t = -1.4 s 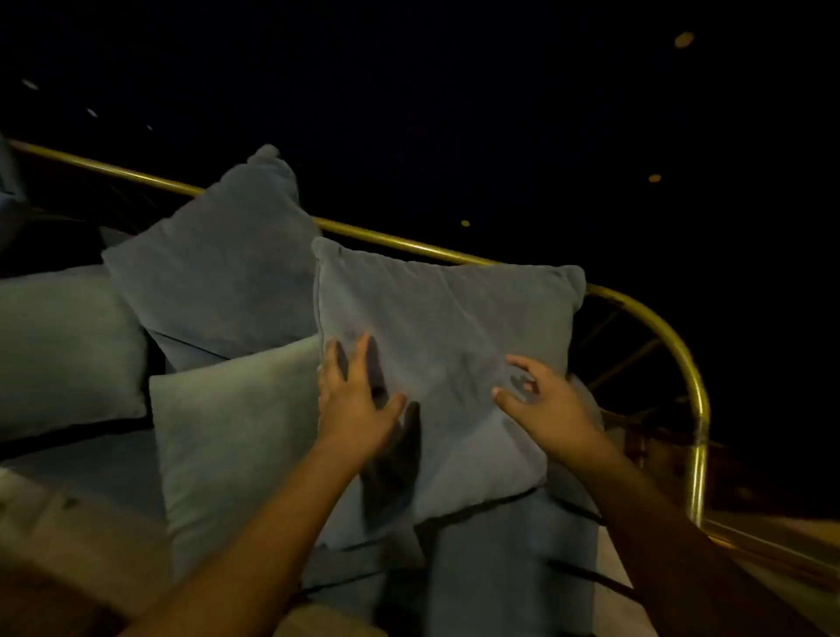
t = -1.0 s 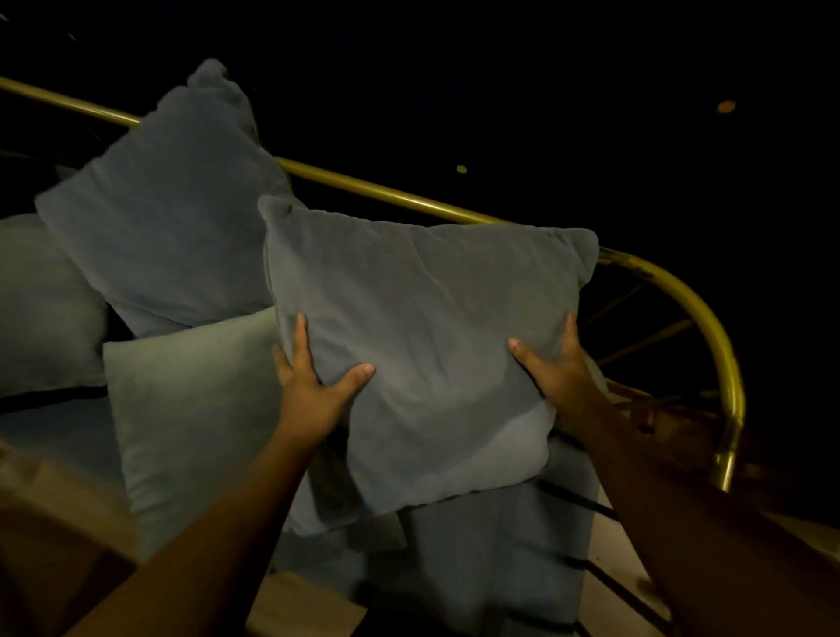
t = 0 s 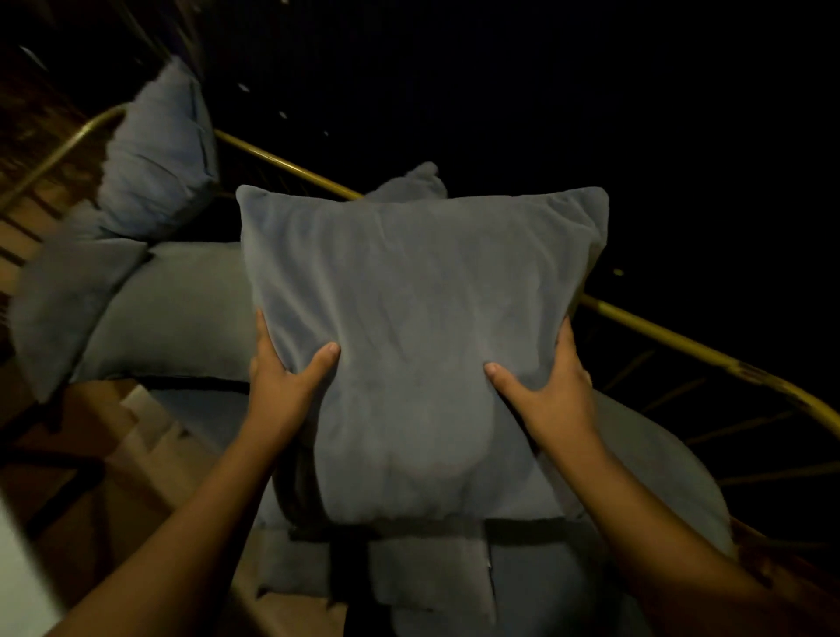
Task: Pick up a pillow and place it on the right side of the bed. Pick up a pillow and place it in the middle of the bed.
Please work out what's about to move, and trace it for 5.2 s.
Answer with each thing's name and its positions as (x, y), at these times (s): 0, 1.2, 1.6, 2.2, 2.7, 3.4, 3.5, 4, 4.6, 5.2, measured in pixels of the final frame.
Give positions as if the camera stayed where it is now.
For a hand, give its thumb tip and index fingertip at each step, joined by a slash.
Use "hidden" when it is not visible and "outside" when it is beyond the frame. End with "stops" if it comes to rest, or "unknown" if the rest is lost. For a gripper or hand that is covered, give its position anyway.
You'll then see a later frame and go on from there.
large blue-gray pillow: (420, 355) (264, 298) (264, 298) (264, 298) (264, 298) (264, 298) (264, 298) (264, 298) (264, 298) (287, 292)
small gray-green pillow: (394, 565) (394, 565) (404, 491) (405, 486) (528, 538) (578, 597) stops
left hand: (335, 343)/(266, 297) (267, 354)/(252, 312) (296, 416)/(273, 410) (312, 436)/(290, 425) (474, 479)/(433, 431) (573, 587)/(529, 503) (573, 585)/(529, 501) (494, 476)/(482, 431) (244, 265)/(245, 256) (147, 275)/(136, 316)
right hand: (486, 363)/(560, 307) (329, 334)/(360, 308) (399, 397)/(450, 368) (434, 412)/(480, 398) (635, 545)/(713, 553) outside outside (538, 484)/(571, 469) (281, 272)/(316, 243) (238, 229)/(300, 205)

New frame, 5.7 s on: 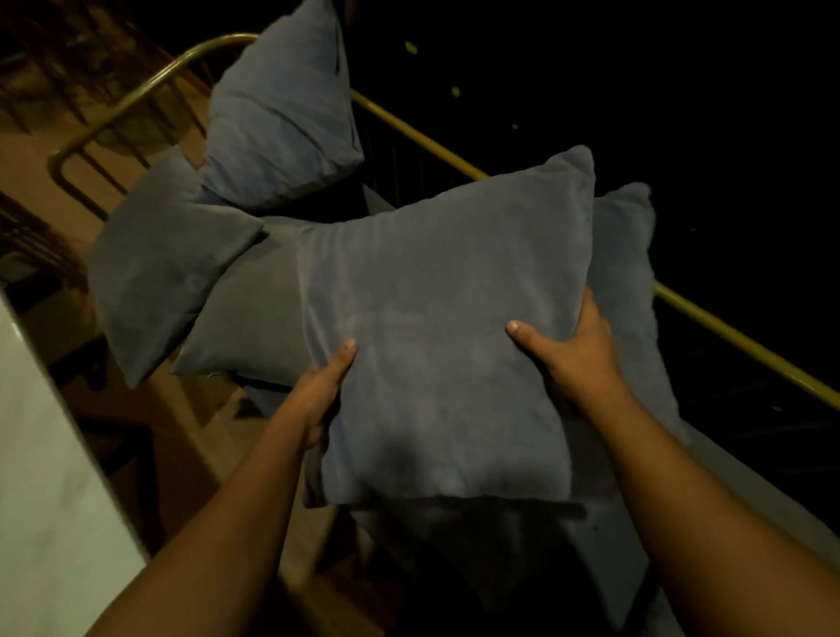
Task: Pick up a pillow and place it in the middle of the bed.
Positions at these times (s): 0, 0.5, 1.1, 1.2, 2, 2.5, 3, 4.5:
large blue-gray pillow: (453, 341) (768, 386) outside outside outside outside stops
large blue-gray pillow: (627, 296) (627, 296) (627, 296) (627, 296) (627, 296) (627, 296) (627, 296) (697, 445)
left hand: (355, 340)/(354, 351) (716, 390)/(611, 318) outside outside outside (664, 500)/(683, 476) (480, 333)/(459, 315) (608, 375)/(547, 300)
right hand: (509, 321)/(561, 274) outside outside outside outside (778, 557)/(786, 544) (572, 360)/(599, 341) outside

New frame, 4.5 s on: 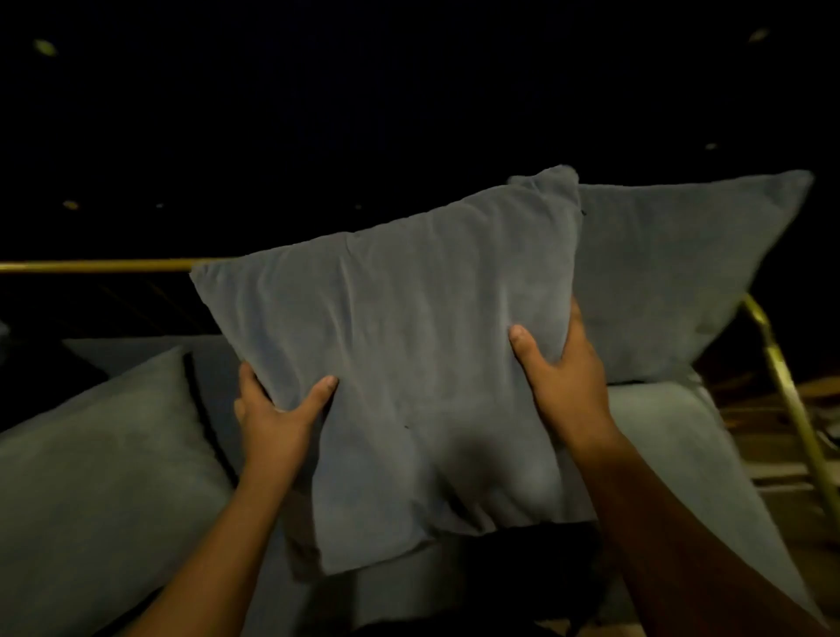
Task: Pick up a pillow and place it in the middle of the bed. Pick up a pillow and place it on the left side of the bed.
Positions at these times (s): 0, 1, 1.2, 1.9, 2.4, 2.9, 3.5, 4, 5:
large blue-gray pillow: (420, 374) (667, 383) (450, 452) stops
small gray-green pillow: (98, 499) (98, 499) (98, 499) (98, 499) (122, 499) (124, 494) (268, 458) (308, 463) (249, 468)
left hand: (335, 375)/(266, 346) (626, 392)/(574, 330) (539, 387)/(529, 358) (45, 486)/(33, 482) outside outside (172, 472)/(150, 478) (228, 483)/(192, 475) (189, 467)/(165, 456)
right hand: (515, 324)/(561, 280) (769, 363)/outside (630, 365)/(630, 345) (130, 417)/(149, 401) (115, 445)/(173, 409) (116, 434)/(166, 400) (295, 419)/(345, 401) (356, 444)/(415, 422) (290, 434)/(368, 433)

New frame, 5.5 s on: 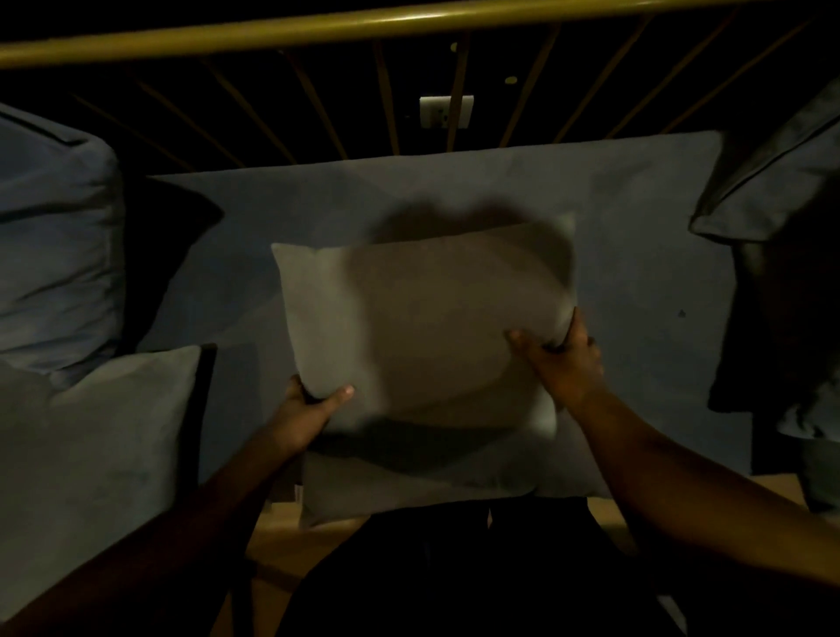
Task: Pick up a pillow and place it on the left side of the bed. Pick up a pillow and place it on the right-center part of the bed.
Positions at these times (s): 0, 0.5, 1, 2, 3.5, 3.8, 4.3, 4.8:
large blue-gray pillow: (807, 374) (807, 374) (807, 374) outside outside outside (454, 100) (456, 84)
small gray-green pillow: (433, 368) (448, 375) (446, 384) stops
left hand: (357, 382)/(317, 368) (381, 365)/(324, 334) (514, 347)/(484, 340) outside (348, 25)/outside (301, 67)/outside (336, 141)/(235, 68) (314, 358)/(287, 307)
right hand: (506, 326)/(565, 301) (514, 358)/(588, 328) (611, 333)/(612, 319) outside outside (609, 32)/outside (548, 166)/(646, 103) (416, 326)/(426, 280)

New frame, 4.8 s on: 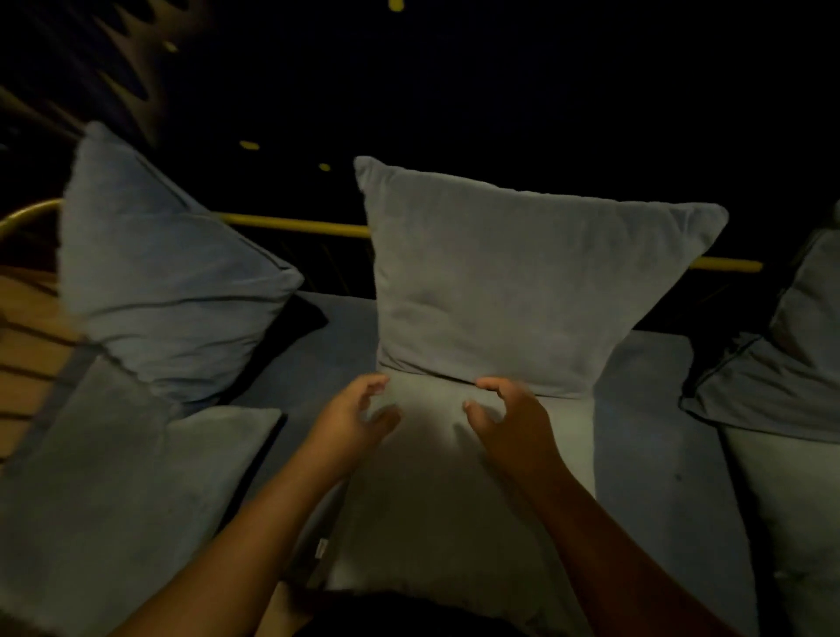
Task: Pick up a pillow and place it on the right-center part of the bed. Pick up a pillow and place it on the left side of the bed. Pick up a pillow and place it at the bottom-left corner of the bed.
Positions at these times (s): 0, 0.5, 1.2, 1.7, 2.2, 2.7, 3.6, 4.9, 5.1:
large blue zippered pillow: (164, 276) (164, 276) (164, 276) (171, 273) (183, 246) (198, 215) (376, 296) (508, 349) (508, 349)
left hand: (398, 412)/(388, 379) (205, 401)/(196, 376) (88, 274)/(66, 274) (59, 286)/(81, 317) (51, 258)/(61, 274) (77, 260)/(90, 265) (144, 323)/(186, 317) (98, 389)/(95, 366) (50, 418)/(38, 404)
right hand: (466, 402)/(475, 379) (278, 374)/(291, 351) (123, 233)/(175, 189) (123, 241)/(174, 193) (91, 227)/(125, 169) (73, 163)/(65, 149) (313, 355)/(445, 292) (115, 380)/(128, 361) (56, 396)/(74, 379)

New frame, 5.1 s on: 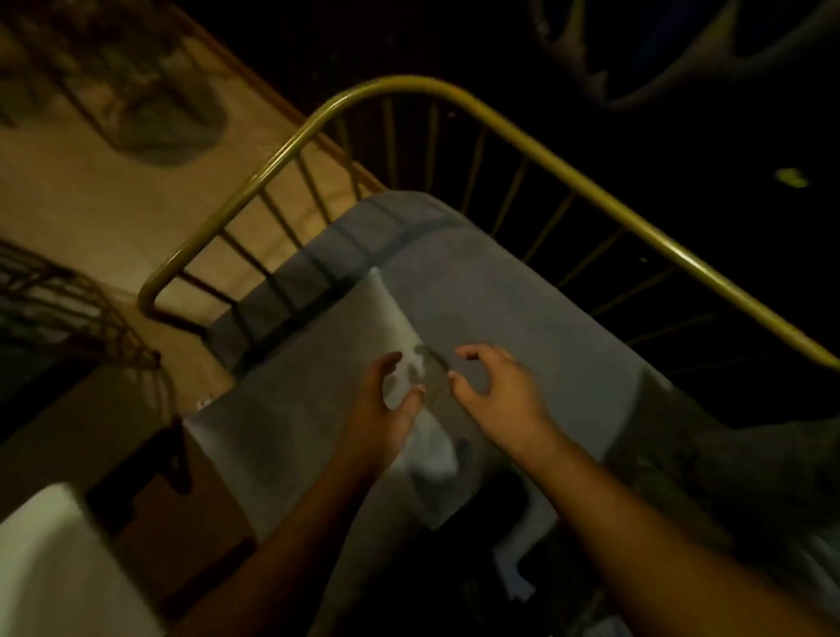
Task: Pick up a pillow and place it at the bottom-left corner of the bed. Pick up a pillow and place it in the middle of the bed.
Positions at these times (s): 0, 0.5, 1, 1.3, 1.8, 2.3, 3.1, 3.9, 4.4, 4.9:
large blue zippered pillow: (794, 539) (794, 539) (794, 539) (794, 539) (794, 539) (794, 539) (794, 539) (750, 516) (661, 342) (568, 139)
small gray-green pillow: (322, 414) (342, 430) (333, 386) (318, 332) (349, 325) stops
left hand: (417, 386)/(402, 355) (260, 434)/(224, 452) (249, 410)/(219, 423) (260, 350)/(207, 360) (315, 354)/(301, 346) (537, 436)/(543, 410) outside outside (776, 390)/(644, 255) (464, 28)/(396, 25)
right hand: (449, 376)/(456, 355) (359, 362)/(392, 320) (352, 319)/(375, 274) (323, 264)/(356, 225) (371, 329)/(381, 296) (594, 474)/(614, 430) outside outside outside (639, 203)/(741, 175)

